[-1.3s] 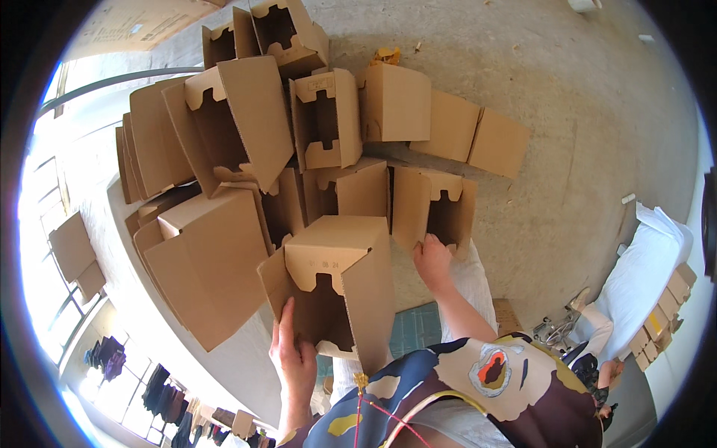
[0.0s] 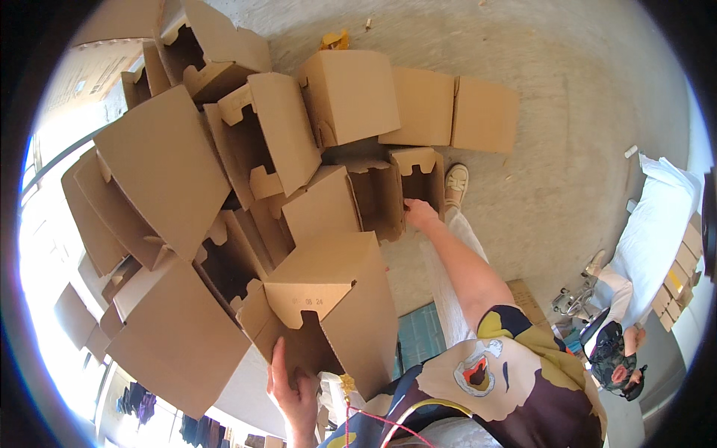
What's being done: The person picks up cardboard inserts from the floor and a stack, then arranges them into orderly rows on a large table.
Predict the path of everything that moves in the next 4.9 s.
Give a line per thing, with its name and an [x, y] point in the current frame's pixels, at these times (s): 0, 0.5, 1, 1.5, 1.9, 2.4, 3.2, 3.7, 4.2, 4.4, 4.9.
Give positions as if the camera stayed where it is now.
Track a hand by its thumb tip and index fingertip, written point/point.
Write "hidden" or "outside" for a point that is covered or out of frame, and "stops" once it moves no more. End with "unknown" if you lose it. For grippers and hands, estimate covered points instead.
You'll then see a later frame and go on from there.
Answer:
brown cardboard insert with date stamp: [325, 314] [352, 277] [346, 270] [341, 272] [340, 275] [331, 275] [325, 274] [333, 275] [342, 271] [360, 263] [382, 253]
brown cardboard insert: [350, 96] [350, 96] [350, 96] [349, 99] [352, 80] [368, 73] [340, 121] stops
brown cardboard insert: [422, 106] [422, 106] [422, 106] [422, 106] [422, 106] [422, 106] [428, 98] [414, 97] [395, 102] stops
left hand: [297, 378]/[279, 340] [328, 355]/[303, 318] [327, 348]/[302, 313] [321, 355]/[298, 316] [317, 359]/[297, 321] [305, 361]/[287, 318] [297, 356]/[280, 317] [302, 362]/[286, 322] [317, 362]/[297, 321] [331, 355]/[312, 312] [352, 339]/[339, 299]
right hand: [407, 213]/[406, 200] [442, 132]/[446, 129] [429, 113]/[449, 105] [393, 108]/[396, 120] [402, 93]/[395, 95] [371, 94]/[379, 98] [447, 118]/[458, 117] [429, 111]/[431, 109] [430, 121]/[430, 114] [491, 139]/[501, 137] [505, 136]/[511, 138]

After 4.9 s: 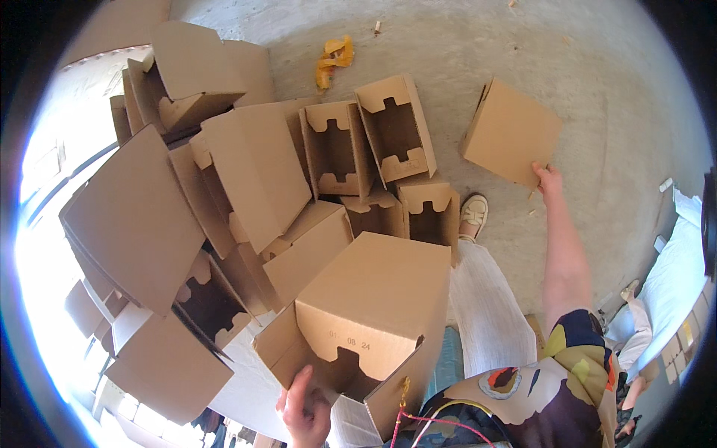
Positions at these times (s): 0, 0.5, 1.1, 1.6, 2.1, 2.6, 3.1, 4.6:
brown cardboard insert with date stamp: [361, 319] [337, 361] [321, 386] [346, 385] [391, 308] [389, 276] [376, 277] hidden
brown cardboard insert: [512, 133] [474, 144] [301, 160] [335, 157] [335, 157] [335, 157] [335, 157] hidden
left hand: [318, 400]/[305, 365] [306, 408]/[300, 380] [299, 417]/[288, 393] [323, 411]/[311, 387] [367, 348]/[363, 318] [366, 325]/[363, 294] [357, 321]/[352, 295] [245, 395]/[242, 384]
right hand: [534, 163]/[540, 164] [507, 183]/[515, 196] [293, 210]/[291, 192] [406, 389]/[439, 319] [399, 341]/[442, 275] [395, 296]/[424, 250] [393, 295]/[418, 257] [306, 364]/[310, 343]

